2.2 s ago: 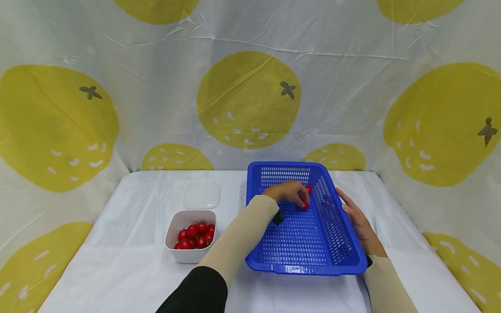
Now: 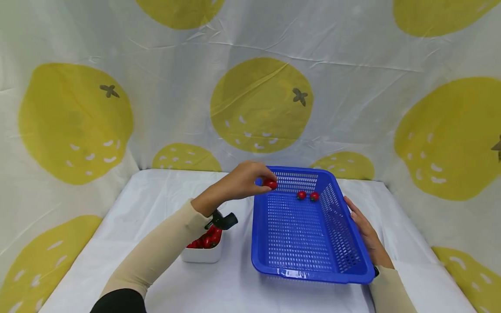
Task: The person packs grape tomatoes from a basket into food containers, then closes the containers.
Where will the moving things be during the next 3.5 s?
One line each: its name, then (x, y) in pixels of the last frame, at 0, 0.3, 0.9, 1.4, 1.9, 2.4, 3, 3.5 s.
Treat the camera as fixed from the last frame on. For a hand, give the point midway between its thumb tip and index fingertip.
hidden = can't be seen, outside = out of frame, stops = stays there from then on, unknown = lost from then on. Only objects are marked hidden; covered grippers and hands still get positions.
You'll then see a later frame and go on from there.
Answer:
red grape tomato: (270, 184) (245, 194) (217, 217) (218, 226) stops
left hand: (280, 187) (253, 197) (226, 219) (222, 222) (224, 218) (233, 213) (264, 196) (285, 177)

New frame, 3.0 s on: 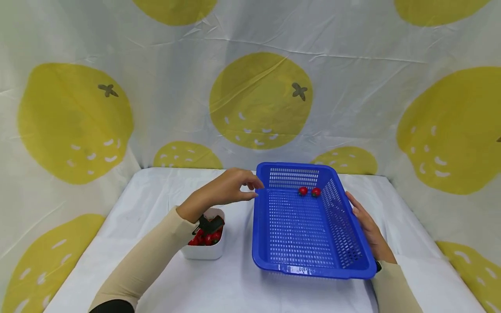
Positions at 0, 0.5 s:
left hand: (265, 193) (285, 173)

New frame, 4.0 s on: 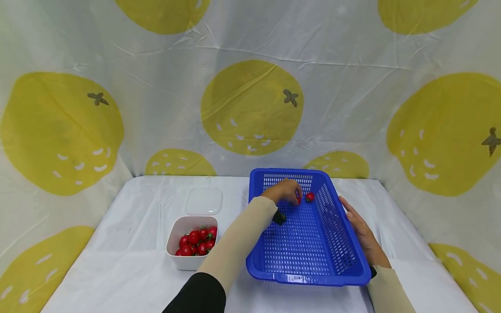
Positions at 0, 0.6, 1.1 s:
red grape tomato: (297, 200) (295, 191) (280, 186)
left hand: (304, 202) (303, 194) (288, 190)

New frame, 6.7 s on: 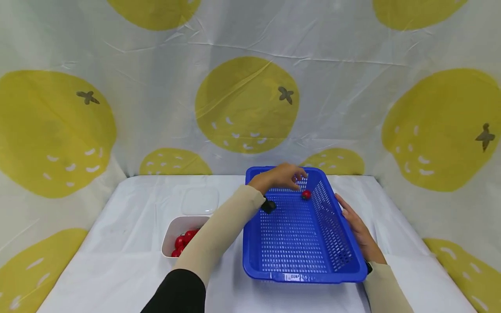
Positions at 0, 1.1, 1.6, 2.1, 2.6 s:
left hand: (311, 185) (313, 201) (314, 204) (312, 206) (310, 208)

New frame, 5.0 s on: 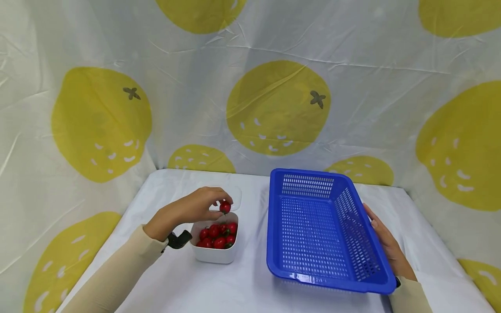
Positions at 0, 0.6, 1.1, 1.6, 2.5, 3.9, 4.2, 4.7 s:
red grape tomato: (225, 207) (211, 216) (209, 222) stops
left hand: (231, 211) (217, 220) (214, 221) (217, 220) (219, 209) (209, 167) (207, 163) (205, 167)
right hand: (376, 215) (376, 215) (376, 215) (376, 214) (403, 209) (277, 160) (262, 164) (249, 169)

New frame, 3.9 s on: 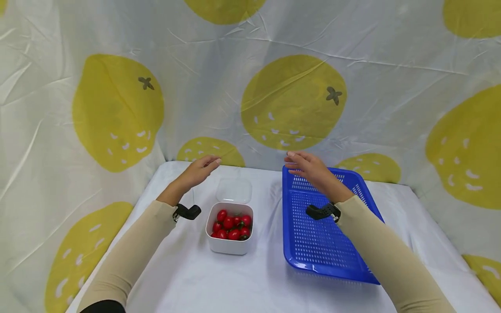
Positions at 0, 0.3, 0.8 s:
right hand: (293, 155) (276, 158) (262, 164)

